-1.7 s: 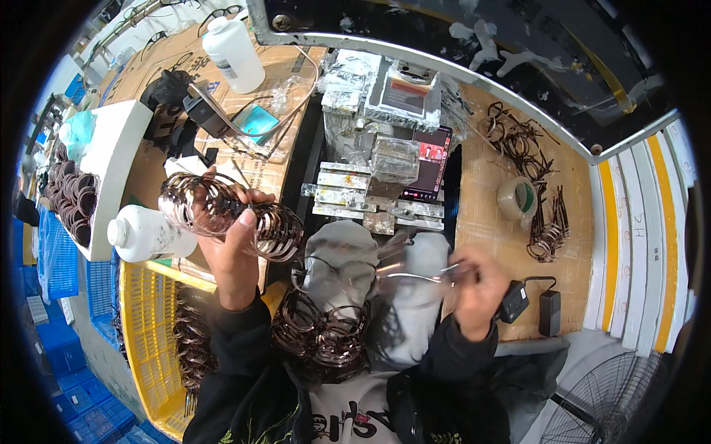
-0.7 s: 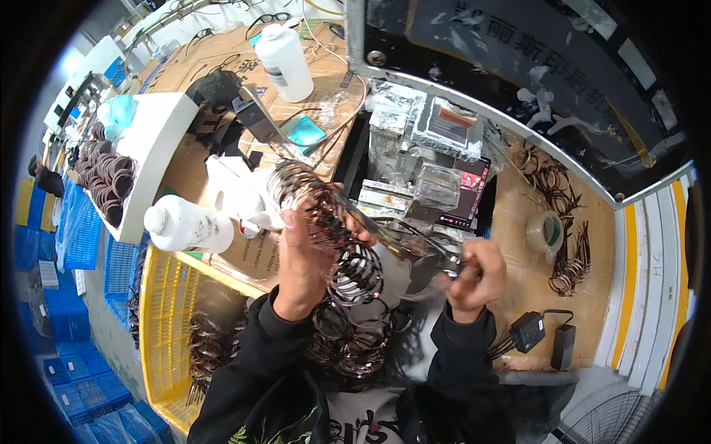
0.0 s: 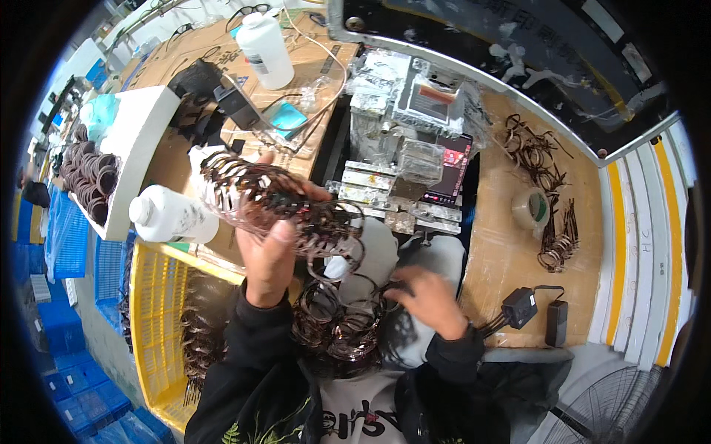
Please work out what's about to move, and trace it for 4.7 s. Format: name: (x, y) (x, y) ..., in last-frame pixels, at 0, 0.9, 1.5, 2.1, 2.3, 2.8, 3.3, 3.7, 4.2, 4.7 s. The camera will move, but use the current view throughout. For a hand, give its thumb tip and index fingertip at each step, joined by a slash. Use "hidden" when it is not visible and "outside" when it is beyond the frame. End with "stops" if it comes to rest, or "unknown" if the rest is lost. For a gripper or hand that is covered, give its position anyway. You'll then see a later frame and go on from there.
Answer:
bundle of brown eyeglass frames: (278, 206) (309, 216) (308, 235) (302, 238) (306, 240) (313, 231) (321, 229) (319, 229) (178, 312) (242, 325)
brown eyeglass frame: hidden (472, 146) (430, 282) (363, 261) (364, 255) hidden hidden hidden hidden hidden
left hand: (288, 222)/(274, 154) (287, 224)/(299, 174) (261, 227)/(335, 183) (271, 270)/(338, 211) (279, 277)/(346, 209) (314, 274)/(331, 182) (342, 278)/(320, 180) (367, 277)/(334, 183) (195, 306)/(187, 297) (268, 264)/(261, 278)
right hand: (394, 284)/(398, 272) (470, 158)/(470, 155) (463, 265)/(467, 250) (408, 267)/(411, 234) (405, 263)/(412, 240) (366, 302)/(393, 258) (354, 291)/(392, 231) (354, 294)/(379, 237) (405, 291)/(423, 253) (389, 313)/(397, 286)

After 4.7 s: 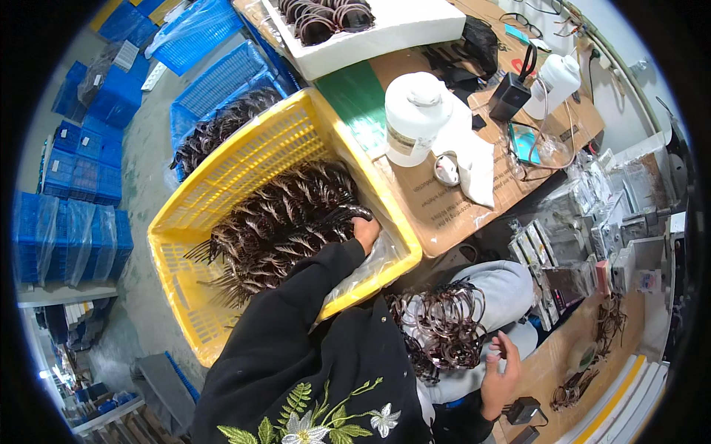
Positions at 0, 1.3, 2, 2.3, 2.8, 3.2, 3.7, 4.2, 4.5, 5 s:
bundle of brown eyeglass frames: (306, 239) (325, 279) (325, 279) (325, 279) (325, 279) (325, 279) hidden hidden hidden hidden
pile of brown eyeglass frames: (438, 327) (438, 327) (392, 311) (396, 306) (431, 300) (430, 309) (462, 325) (508, 335) stops
brown eyeglass frame: hidden (522, 354) (581, 386) (583, 387) (586, 376) (593, 301) (585, 299) (569, 293) (553, 239) (527, 210)
left hand: (377, 214)/(356, 218) (390, 341)/(394, 328) (362, 349)/(375, 316) (371, 328)/(379, 302) (404, 325)/(414, 287) (373, 336)/(390, 296) (476, 307)/(488, 264) (568, 336)/(588, 286) (564, 249)/(567, 230) (539, 243)/(542, 225)
right hand: (488, 349)/(502, 333) (544, 361)/(539, 360) (571, 380)/(567, 376) (575, 378)/(570, 377) (580, 363)/(578, 363) (594, 300)/(590, 298) (592, 293)/(593, 287) (544, 319)/(555, 314) (524, 325)/(530, 320) (594, 308)/(601, 298)

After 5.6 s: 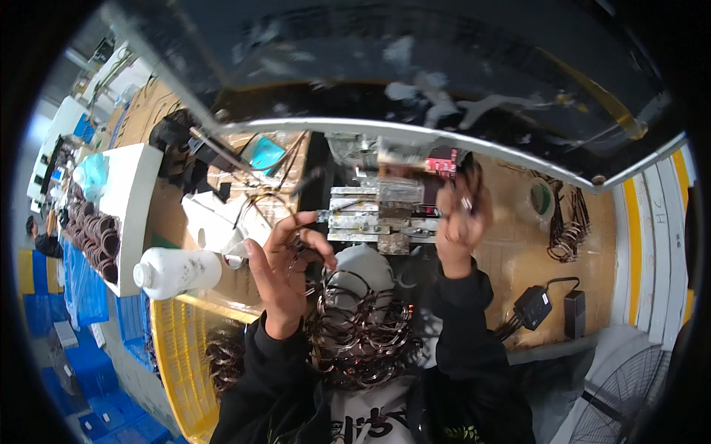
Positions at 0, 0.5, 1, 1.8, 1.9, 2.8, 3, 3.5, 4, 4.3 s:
bundle of brown eyeglass frames: hidden (285, 253) (273, 242) (266, 254) (265, 256) (275, 269) (261, 254) (258, 248) (278, 241) (295, 268)
brown eyeglass frame: hidden hidden hidden (509, 198) (470, 180) hidden hidden hidden hidden hidden
brown eyeglass frame: hidden hidden hidden hidden hidden hidden hidden (512, 202) (473, 177) (306, 280)
left hand: (238, 241)/(312, 219) (335, 267)/(325, 225) (315, 256)/(314, 225) (288, 254)/(288, 226) (289, 261)/(286, 228) (344, 288)/(313, 237) (310, 266)/(284, 222) (286, 251)/(263, 212) (255, 264)/(289, 213) (369, 295)/(302, 218)
right hand: (456, 194)/(454, 178) (400, 305)/(409, 292) (410, 359)/(420, 334) (479, 200)/(475, 191) (460, 177)/(460, 169) (389, 299)/(402, 281) (393, 332)/(403, 319) (484, 205)/(485, 192) (452, 190)/(455, 179) (398, 272)/(391, 257)

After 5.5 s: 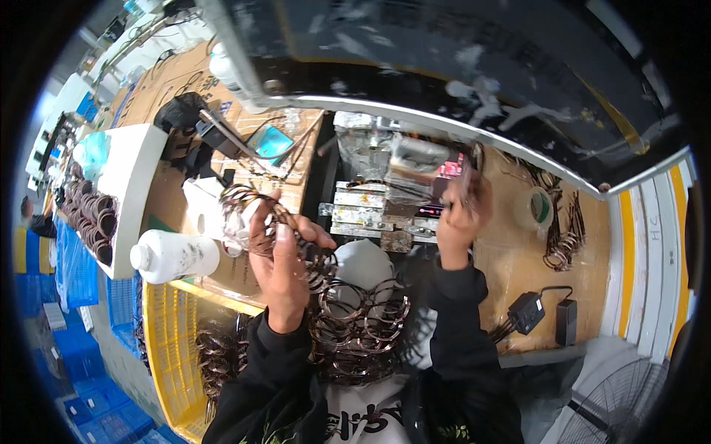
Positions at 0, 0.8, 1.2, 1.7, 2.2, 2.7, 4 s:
bundle of brown eyeglass frames: (278, 235) (262, 246) (262, 244) (285, 238) (281, 241) (265, 239) (311, 237)
brown eyeglass frame: hidden (365, 302) (470, 165) (459, 224) hidden hidden hidden
brown eyeglass frame: hidden hidden hidden hidden hidden (509, 256) (343, 270)
left hand: (281, 231)/(283, 194) (290, 241)/(255, 195) (260, 239)/(250, 200) (225, 233)/(286, 204) (318, 254)/(280, 192) (263, 237)/(255, 189) (292, 285)/(304, 186)
right hand: (457, 185)/(461, 171) (400, 310)/(403, 307) (476, 183)/(475, 171) (456, 226)/(461, 207) (398, 271)/(402, 257) (495, 239)/(498, 229) (404, 258)/(399, 241)

